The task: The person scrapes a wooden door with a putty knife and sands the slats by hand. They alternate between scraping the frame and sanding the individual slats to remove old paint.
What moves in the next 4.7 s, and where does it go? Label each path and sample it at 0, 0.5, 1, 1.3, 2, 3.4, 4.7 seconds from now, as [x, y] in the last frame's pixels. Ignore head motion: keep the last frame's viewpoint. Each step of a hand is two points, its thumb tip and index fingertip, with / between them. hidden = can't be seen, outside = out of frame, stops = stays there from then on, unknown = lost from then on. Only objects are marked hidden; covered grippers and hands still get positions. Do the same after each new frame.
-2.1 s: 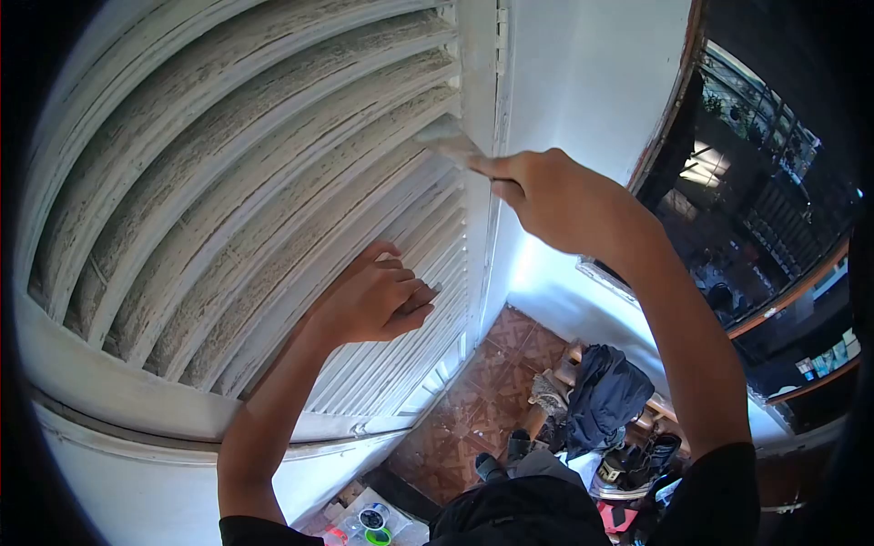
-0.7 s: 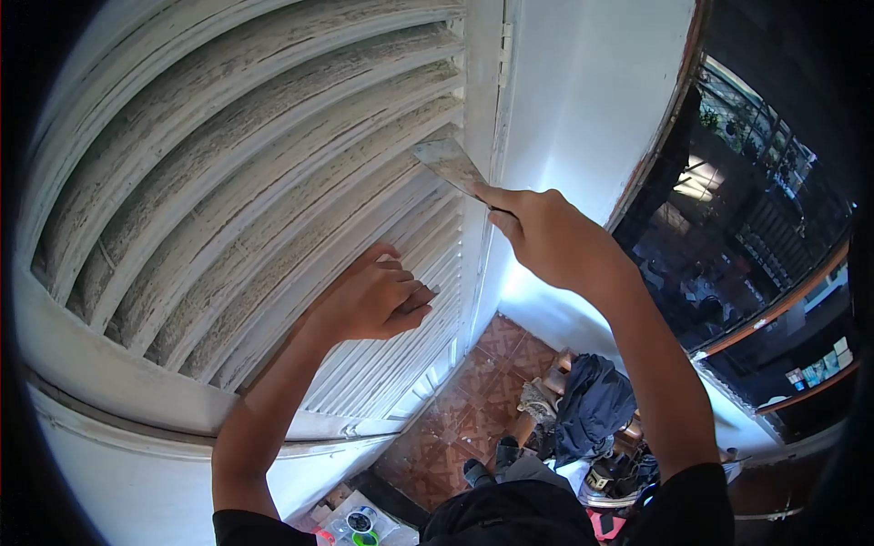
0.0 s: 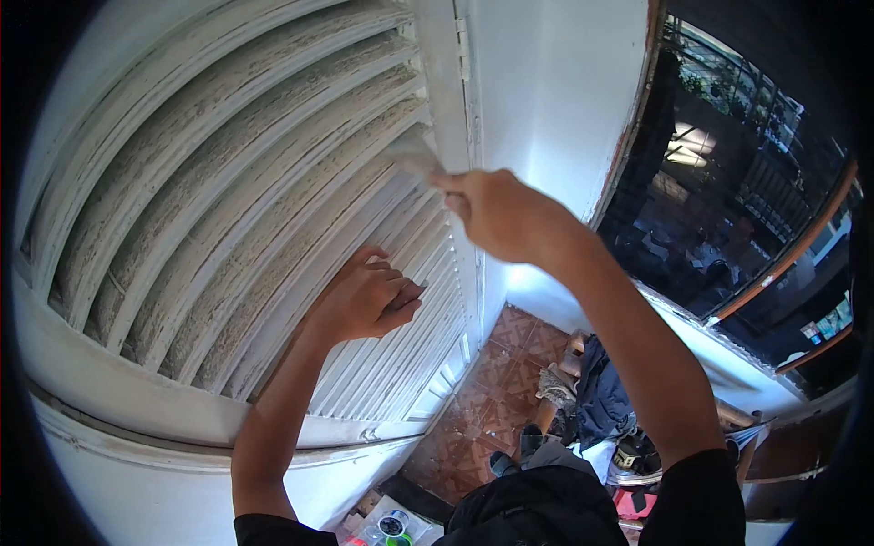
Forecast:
black-handled putty knife: [429, 169] [451, 157] [462, 251] [446, 347] [420, 302] [424, 286] [443, 321]
folded reddish-brown sandpaper: [415, 289] [416, 290] [416, 295] [409, 310] [401, 309] [413, 297] [413, 142]
left hand: [416, 304]/[413, 298] [417, 306]/[408, 303] [414, 307]/[409, 301] [415, 320]/[417, 307] [417, 319]/[390, 322] [417, 328]/[433, 291] [417, 323]/[442, 314]
right hand: [457, 201]/[443, 183] [472, 193]/[456, 174] [495, 279]/[483, 251] [466, 349]/[465, 337] [407, 265]/[422, 272] [441, 304]/[446, 296] [447, 164]/[414, 140]

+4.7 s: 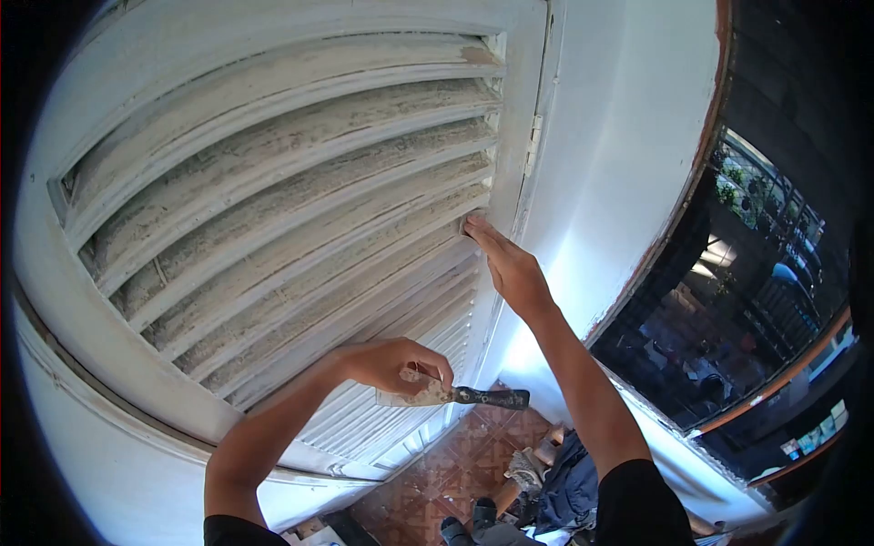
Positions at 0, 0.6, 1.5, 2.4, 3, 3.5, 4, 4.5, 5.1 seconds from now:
black-handled putty knife: [452, 394] [127, 497] [77, 375] [81, 368] stops
left hand: [428, 391]/[453, 388] [121, 494]/[131, 477] [80, 352]/[90, 271] [82, 350]/[83, 263] [87, 346]/[84, 262] [87, 347]/[86, 262] [87, 344]/[84, 258] stops
right hand: [492, 254]/[470, 225] [485, 249]/[470, 224] [480, 246]/[466, 220] [489, 246]/[469, 220] [496, 251]/[474, 224] [507, 243]/[487, 220] [492, 248]/[475, 227] stops

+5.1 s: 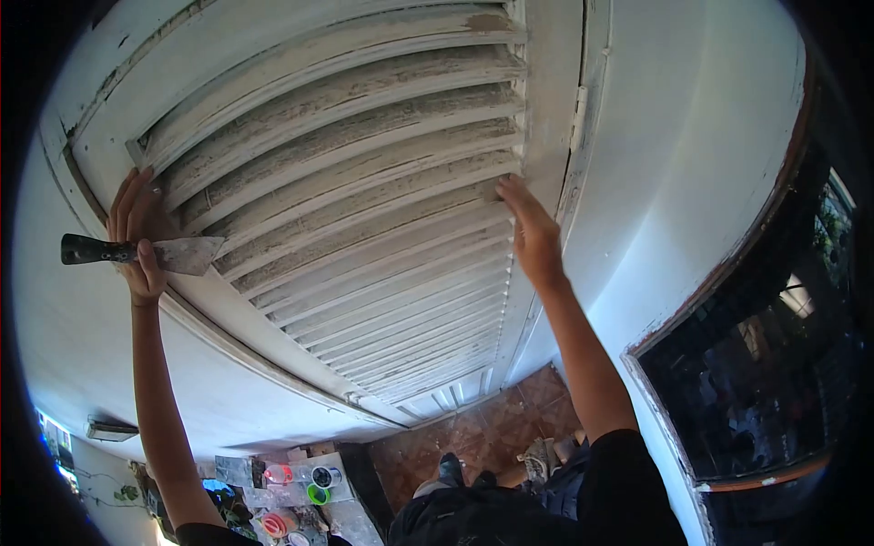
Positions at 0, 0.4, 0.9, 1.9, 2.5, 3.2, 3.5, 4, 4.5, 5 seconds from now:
folded reddish-brown sandpaper: [501, 188] [470, 208] [474, 200] [445, 206] [463, 198] [468, 199] [488, 193] stops
right hand: [522, 214]/[502, 185] [492, 225]/[478, 205] [493, 226]/[476, 202] [466, 229]/[445, 205] [485, 220]/[472, 198] [492, 219]/[477, 198] [509, 220]/[490, 193] [514, 221]/[496, 197] [507, 209]/[492, 183] [498, 210]/[484, 185]

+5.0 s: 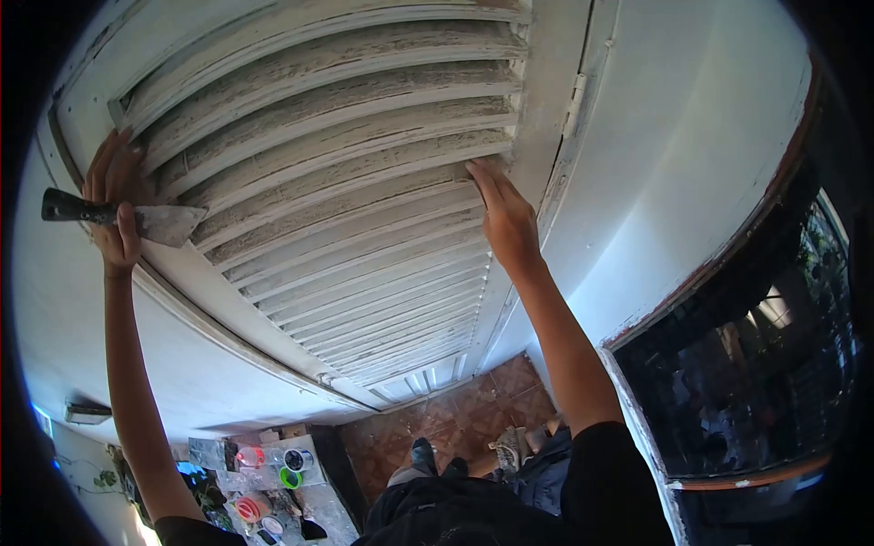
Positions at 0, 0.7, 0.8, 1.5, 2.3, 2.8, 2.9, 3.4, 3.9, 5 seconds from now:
black-handled putty knife: [122, 216] [123, 215] [124, 216] [122, 219] [70, 170] [95, 182] [90, 192] [108, 205] [99, 194] [75, 165]
folded reddish-brown sandpaper: [478, 168] [484, 167] [453, 177] [458, 174] [416, 185] [475, 165] [444, 175] [267, 236] [398, 188] [445, 177]
left hand: [124, 205]/[128, 140] [126, 203]/[131, 138] [123, 203]/[126, 140] [123, 203]/[119, 134] [71, 151]/[81, 96] [68, 152]/[80, 110] [75, 164]/[81, 103] [68, 163]/[90, 109] [70, 157]/[90, 112] [63, 148]/[73, 107]
right hand: [486, 190]/[473, 164] [498, 209]/[481, 169] [468, 211]/[446, 177] [483, 202]/[465, 177] [427, 212]/[407, 182] [469, 178]/[471, 156] [451, 182]/[454, 156] [256, 261]/[256, 239] [379, 194]/[395, 178] [426, 192]/[429, 182]

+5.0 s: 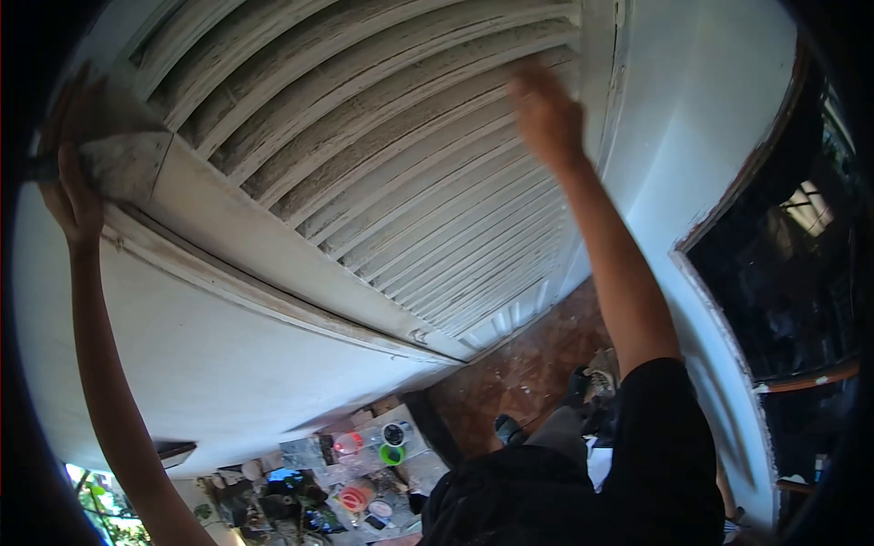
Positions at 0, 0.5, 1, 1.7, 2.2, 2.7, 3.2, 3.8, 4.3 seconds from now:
black-handled putty knife: [79, 165] [60, 164] [76, 151] [74, 153] [73, 154] [70, 160] [69, 163] [65, 169] [82, 181]
folded reddish-brown sandpaper: [527, 71] [401, 117] [372, 146] [326, 177] [514, 75] [526, 71] [546, 62] [465, 91] [504, 82]
right hand: [510, 89]/[510, 79] [405, 153]/[400, 129] [389, 182]/[377, 145] [345, 221]/[323, 191] [496, 101]/[503, 79] [521, 98]/[523, 74] [539, 91]/[537, 68] [452, 126]/[461, 92] [492, 106]/[494, 80]

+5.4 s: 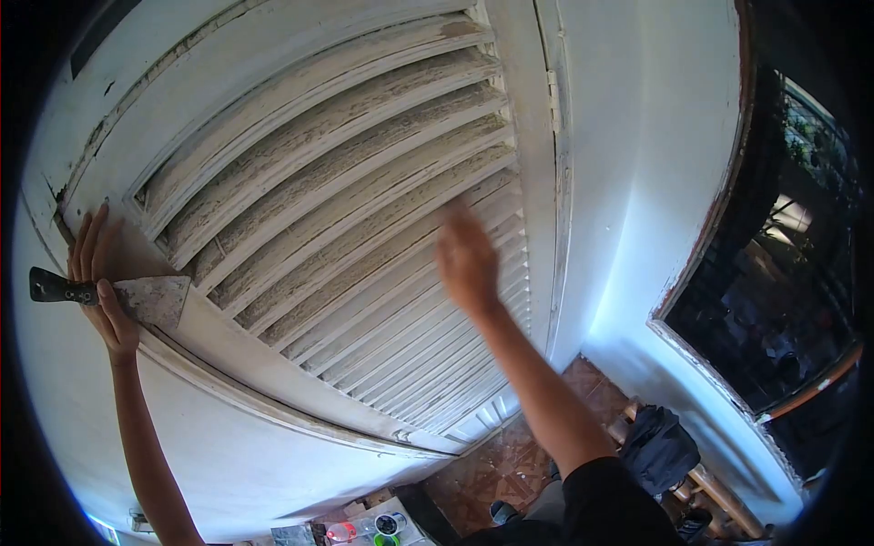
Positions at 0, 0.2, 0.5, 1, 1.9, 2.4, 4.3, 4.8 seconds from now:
black-handled putty knife: [105, 293] [105, 293] [105, 293] [107, 288] outside outside hidden hidden
folded reddish-brown sandpaper: [455, 209] [386, 246] [280, 326] [437, 219] hidden hidden hidden hidden
right hand: [441, 239]/[440, 212] [366, 279]/[367, 253] [288, 363]/[263, 336] [432, 250]/[419, 216] unknown

